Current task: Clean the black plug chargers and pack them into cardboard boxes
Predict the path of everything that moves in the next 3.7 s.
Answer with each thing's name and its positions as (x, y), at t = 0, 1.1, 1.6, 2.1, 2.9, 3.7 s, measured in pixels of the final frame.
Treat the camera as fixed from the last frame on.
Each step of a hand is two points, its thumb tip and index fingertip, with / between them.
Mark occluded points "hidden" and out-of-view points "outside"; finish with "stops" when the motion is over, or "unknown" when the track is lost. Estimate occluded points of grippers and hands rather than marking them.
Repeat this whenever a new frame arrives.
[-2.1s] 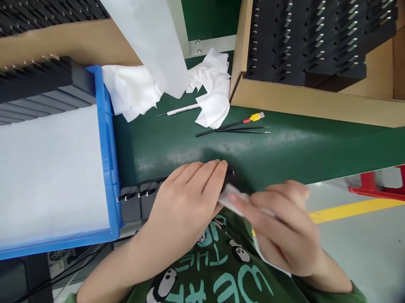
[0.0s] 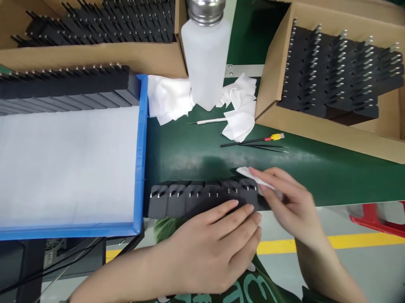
white cleaning wipe: (253, 177) (252, 176) (160, 175) (179, 171) (203, 168) (203, 168)
left hand: (246, 252)/(259, 230) (238, 228)/(259, 213) (195, 256)/(216, 237) (189, 236)/(209, 219) (188, 225)/(177, 180) (191, 220)/(183, 182)
right hand: (265, 185)/(253, 169) (267, 173)/(246, 182) (171, 167)/(143, 171) unknown

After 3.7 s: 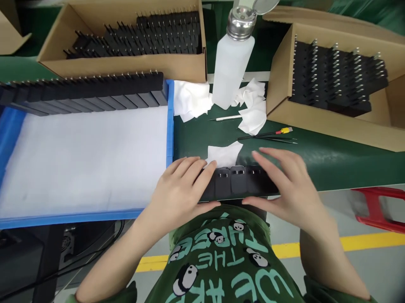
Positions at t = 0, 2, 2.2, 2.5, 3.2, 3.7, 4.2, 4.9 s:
stack of three black chargers: (204, 184) (335, 243) (280, 190) (215, 135) (273, 183) (274, 263) (287, 257) (262, 259)
stack of three black chargers: (253, 181) (315, 146) (319, 160) (327, 184) (307, 175) (359, 170) outside outside
left hand: (219, 200)/(213, 165) (301, 163)/(343, 184) (284, 137)/(324, 150) (190, 109)/(237, 115) unknown
right hand: (239, 200)/(249, 157) (384, 147)/(296, 146) unknown

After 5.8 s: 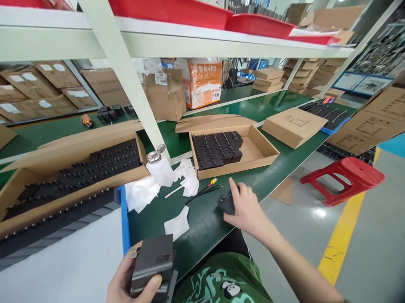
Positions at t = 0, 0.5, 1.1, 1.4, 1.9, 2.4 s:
stack of three black chargers: (154, 266) (196, 232) (227, 206) (221, 210) (244, 154) (240, 150)
stack of three black chargers: (228, 203) (248, 150) (249, 152) (249, 152) hidden hidden
right hand: (230, 208)/(232, 176) (251, 159)/(238, 141) (241, 216)/(230, 186) (228, 219)/(221, 199) (257, 157)/(244, 151) (254, 150)/(241, 148)

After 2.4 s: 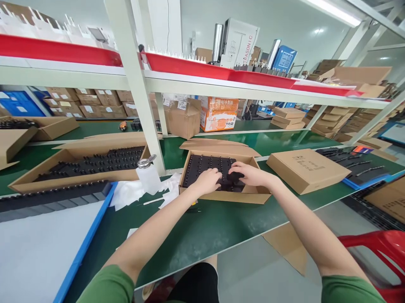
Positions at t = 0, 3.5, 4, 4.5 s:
stack of three black chargers: (228, 178) (235, 181) stops
right hand: (241, 181)/(230, 176) (238, 177)/(235, 172) (243, 191)/(232, 174) (243, 189)/(232, 185)

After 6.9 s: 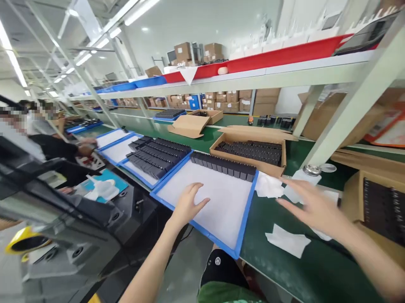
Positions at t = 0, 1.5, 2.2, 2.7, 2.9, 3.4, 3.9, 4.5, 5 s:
white cleaning wipe: (288, 241) (288, 241) (286, 240) (303, 236) (318, 255) (319, 201) (319, 165) (316, 164) outside
row of six black chargers: (239, 170) (307, 270) (304, 271) (304, 271) (304, 271) (304, 271) (304, 271) (313, 275) (313, 275)
left hand: (209, 196)/(206, 185) (295, 287)/(287, 253) (258, 255)/(257, 220) (275, 242)/(281, 225) (308, 261)/(316, 240) (246, 242)/(252, 233) (244, 243)/(250, 230) (292, 277)/(301, 246) (309, 288)/(317, 254)

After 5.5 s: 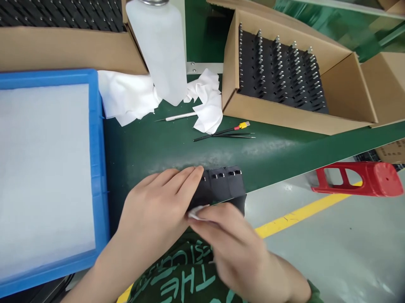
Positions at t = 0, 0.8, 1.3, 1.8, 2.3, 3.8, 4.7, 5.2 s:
white cleaning wipe: (198, 212) (196, 198) (235, 203) (253, 210) (274, 165) (222, 165) (215, 180) (233, 171)
left hand: (187, 191)/(200, 172) (184, 188)/(199, 171) (204, 195)/(200, 170) (232, 187)/(225, 168) (233, 242)/(238, 219) (225, 217)/(242, 197) stops
right hand: (223, 231)/(204, 203) (207, 232)/(187, 199) (245, 220)/(230, 203) (266, 213)/(251, 211) (270, 168)/(269, 164) (213, 164)/(217, 172) (216, 167)/(221, 189) (242, 163)/(231, 179)

